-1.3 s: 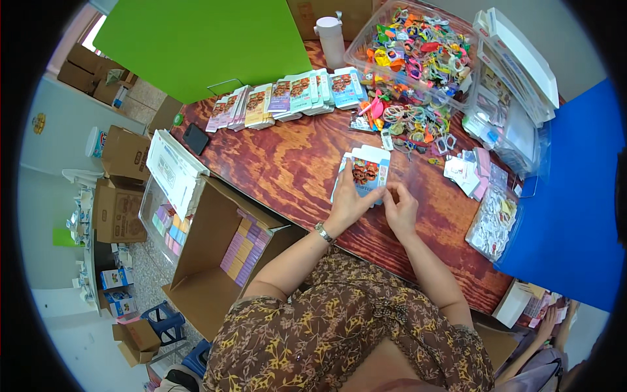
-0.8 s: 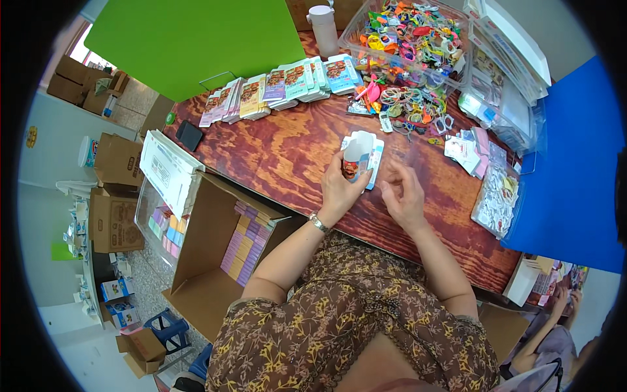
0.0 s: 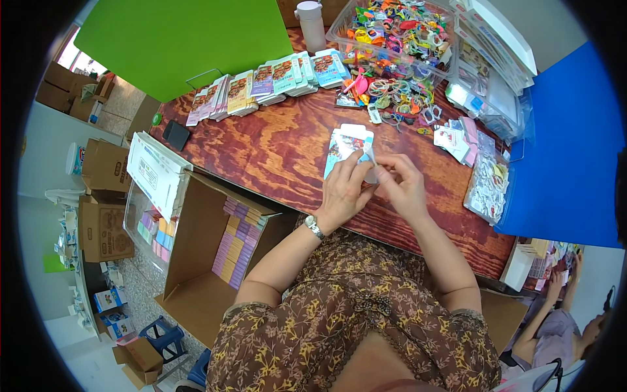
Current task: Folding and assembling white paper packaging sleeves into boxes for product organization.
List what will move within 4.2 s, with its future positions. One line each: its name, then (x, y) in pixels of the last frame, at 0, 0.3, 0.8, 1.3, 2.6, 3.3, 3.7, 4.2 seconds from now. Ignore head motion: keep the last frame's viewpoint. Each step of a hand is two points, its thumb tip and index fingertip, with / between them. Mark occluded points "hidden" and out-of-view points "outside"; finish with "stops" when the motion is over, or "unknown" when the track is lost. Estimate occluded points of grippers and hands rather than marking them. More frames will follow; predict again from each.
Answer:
blue printed paper sleeve: (363, 171) (364, 173) (358, 179) (354, 190) (438, 188) stops
blue printed paper sleeve: (348, 152) (348, 152) (348, 152) (348, 152) (368, 160) (365, 172) (365, 175) (358, 182)
left hand: (372, 185)/(369, 163) (372, 188)/(362, 150) (369, 192)/(363, 151) (372, 196)/(368, 158) (373, 173)/(351, 135) (373, 184)/(364, 150) (374, 187)/(359, 146) (370, 192)/(351, 147)
right hand: (380, 169)/(377, 160) (380, 174)/(378, 164) (383, 182)/(380, 168) (385, 187)/(391, 165) (380, 170)/(382, 154) (380, 171)/(378, 162) (383, 172)/(382, 164) (383, 184)/(380, 170)

